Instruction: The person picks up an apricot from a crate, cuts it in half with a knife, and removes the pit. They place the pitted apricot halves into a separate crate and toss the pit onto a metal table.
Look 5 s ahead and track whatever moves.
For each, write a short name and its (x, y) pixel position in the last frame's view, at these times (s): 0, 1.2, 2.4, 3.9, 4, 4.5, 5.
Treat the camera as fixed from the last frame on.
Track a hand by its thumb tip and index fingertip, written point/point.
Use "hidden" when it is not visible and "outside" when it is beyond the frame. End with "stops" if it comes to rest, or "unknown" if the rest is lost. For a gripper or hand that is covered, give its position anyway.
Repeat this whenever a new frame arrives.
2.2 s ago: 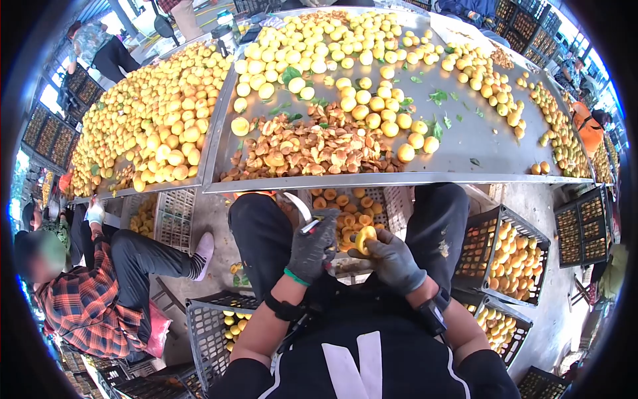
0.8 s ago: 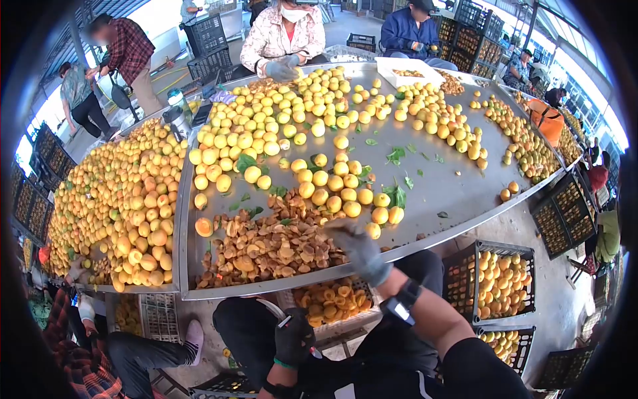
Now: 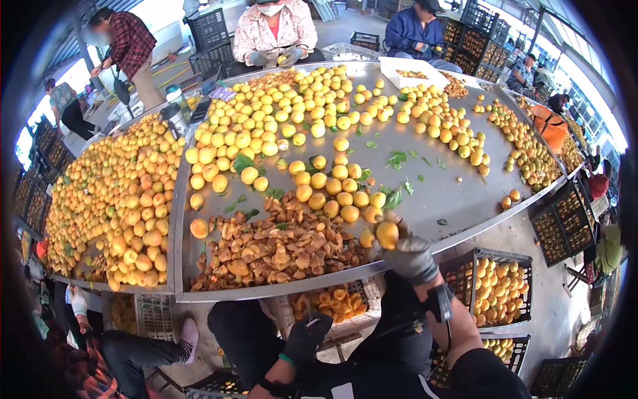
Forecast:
curved knife with red handle: hidden (339, 354) (339, 356) (337, 371) (336, 368) (332, 364) (333, 347)
yellow apricot: (387, 234) (361, 354) (354, 359) (366, 362) (364, 366) (358, 365) (348, 356)
left hand: (328, 322)/(329, 322) (343, 366)/(332, 348) (341, 368)/(336, 351) (343, 378)/(335, 361) (339, 375)/(333, 361) (330, 368)/(329, 355) (340, 358)/(328, 346)
right hand: (397, 239)/(387, 214) (351, 370)/(349, 347) (347, 365)/(347, 348) (363, 377)/(360, 344) (360, 383)/(359, 350) (349, 379)/(352, 354) (346, 363)/(336, 337)

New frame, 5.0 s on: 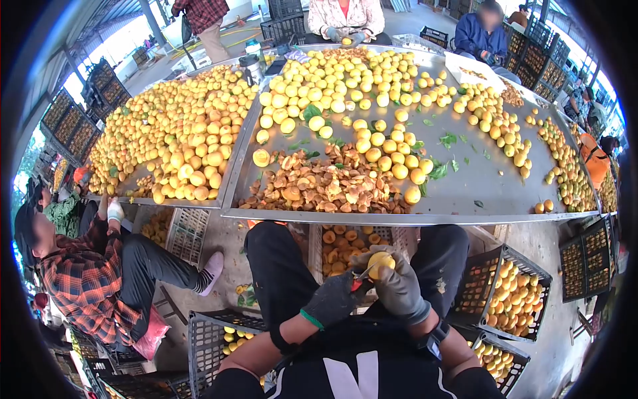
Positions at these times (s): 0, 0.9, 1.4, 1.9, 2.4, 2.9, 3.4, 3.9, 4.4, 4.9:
curved knife with red handle: (361, 277) (362, 266) (362, 271) (360, 265) (360, 268) (342, 258) (372, 290) (368, 308) (353, 247) (333, 240)
yellow apricot: (381, 265) (381, 256) (385, 261) (380, 252) (375, 258) (382, 248) (369, 290) (371, 277) (374, 265) (372, 270)
left hand: (365, 289)/(357, 276) (373, 283)/(361, 267) (369, 278)/(363, 269) (365, 271)/(359, 255) (362, 275)/(355, 258) (356, 272)/(347, 260) (374, 310)/(376, 266) (362, 301)/(374, 283) (369, 255)/(371, 248) (341, 244)/(352, 256)
right hand: (376, 276)/(372, 251) (382, 258)/(374, 239) (392, 269)/(379, 242) (369, 267)/(380, 231) (375, 262)/(367, 242) (399, 234)/(379, 238) (354, 298)/(354, 277) (361, 283)/(355, 280) (382, 246)/(378, 241) (385, 249)/(366, 256)

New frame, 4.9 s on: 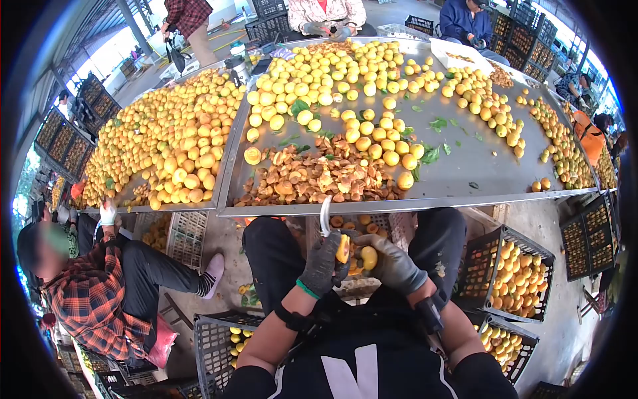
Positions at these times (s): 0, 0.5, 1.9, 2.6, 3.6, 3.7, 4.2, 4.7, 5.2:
curved knife with red handle: (326, 229) (333, 220) (303, 237) (299, 236) (315, 240) (318, 243) (304, 243) (305, 247) (305, 250)
yellow apricot: (368, 257) (357, 235) hidden (352, 283) (359, 289) (361, 286) (358, 288) stops
left hand: (335, 232)/(346, 244) (347, 221)/(352, 220) (327, 228)/(336, 220) (321, 231)/(325, 228) (338, 247)/(340, 241) (340, 244)/(344, 238) (324, 243)/(327, 239) (329, 251)/(325, 246) (322, 250)/(334, 248)
right hand: (380, 235)/(361, 243) (357, 238)/(360, 226) (341, 270)/(334, 277) (348, 284)/(341, 274) (354, 286)/(346, 283) (353, 286)/(348, 282) (349, 295)/(348, 282) stops

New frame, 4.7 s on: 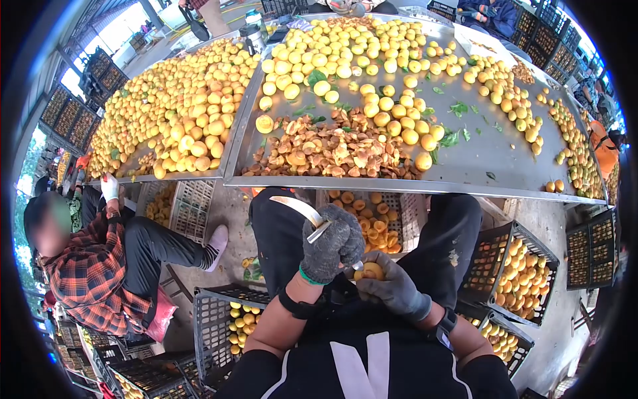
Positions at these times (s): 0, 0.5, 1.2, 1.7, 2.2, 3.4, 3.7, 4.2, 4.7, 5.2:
curved knife with red handle: (319, 222) (319, 225) (326, 227) (338, 234) (351, 246) (341, 249) (335, 245) (326, 232) (338, 220) (320, 212)
yellow apricot: (369, 273) (369, 273) (372, 279) (401, 246) (398, 240) (397, 252) (396, 254) (389, 261) (368, 276) (377, 257)
left hand: (345, 228)/(342, 222) (339, 227)/(352, 226) (340, 212)/(349, 215) (350, 215)/(362, 215) (362, 231)/(368, 231) (352, 232)/(356, 241) (345, 228)/(350, 233) (330, 213)/(337, 223) (350, 200)/(357, 210) (337, 203)/(341, 207)
right hand: (360, 280)/(359, 268) (359, 282)/(360, 263) (367, 264)/(360, 264) (386, 248)/(387, 240) (385, 238)/(392, 231) (393, 239)/(385, 231) (400, 236)/(390, 233) (400, 240)/(384, 242) (364, 262)/(352, 267) (368, 266)/(368, 247)

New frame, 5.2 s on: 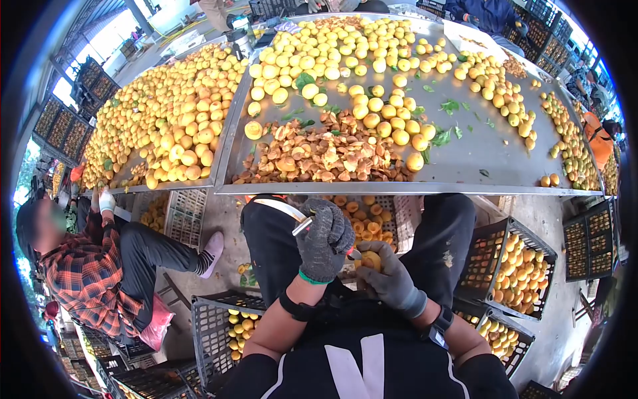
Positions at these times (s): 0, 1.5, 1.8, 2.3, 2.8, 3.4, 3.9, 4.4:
curved knife with red handle: (307, 221) (331, 227) (309, 225) (328, 205) (297, 197) (310, 232) (319, 241) (323, 241)
yellow apricot: (369, 262) (360, 274) (363, 269) (369, 268) (378, 258) (372, 259) (365, 270) (363, 274)
left hand: (324, 212)/(329, 216) (362, 234)/(355, 230) (340, 223)/(344, 221) (360, 201)/(364, 206) (330, 191)/(330, 196) (340, 216)/(337, 221) (351, 235)/(350, 233) (349, 237)/(349, 230)
right hand: (360, 272)/(360, 253) (353, 280)/(351, 268) (353, 278)/(357, 257) (355, 274)/(365, 247) (373, 254)/(366, 241) (365, 270)/(365, 248) (356, 283)/(356, 258) (356, 281)/(355, 264)

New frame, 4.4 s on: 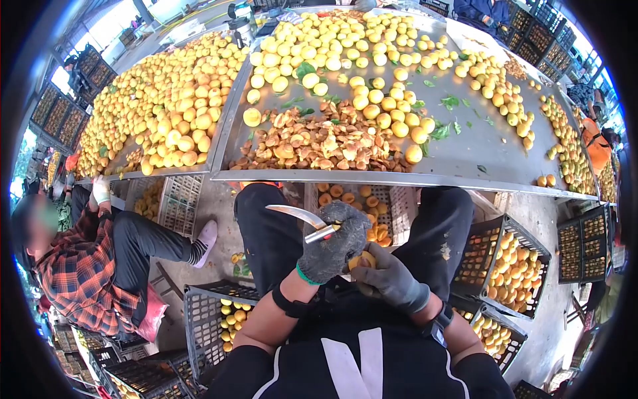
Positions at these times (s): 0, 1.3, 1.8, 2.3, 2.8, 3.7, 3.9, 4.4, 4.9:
curved knife with red handle: (323, 227) (285, 201) (338, 226) (351, 241) (353, 266) (346, 247) (349, 246) (317, 216) (320, 215)
yellow apricot: (362, 262) (365, 266) (387, 235) (374, 237) (367, 258) (364, 244) (364, 244) hidden hidden
left hand: (350, 224)/(350, 216) (339, 209)/(340, 202) (360, 229)/(357, 227) (371, 255)/(365, 225) (372, 275)/(380, 240) (367, 263)/(371, 234) (365, 258)/(369, 234) (343, 222)/(342, 210) (344, 220)/(347, 215)
right hand: (356, 270)/(353, 253) (358, 276)/(348, 262) (395, 237)/(394, 216) (387, 240)/(380, 219) (371, 256)/(366, 247) (379, 256)/(365, 235) (371, 249)/(358, 235) (379, 228)/(377, 214) (382, 146)/(374, 137)

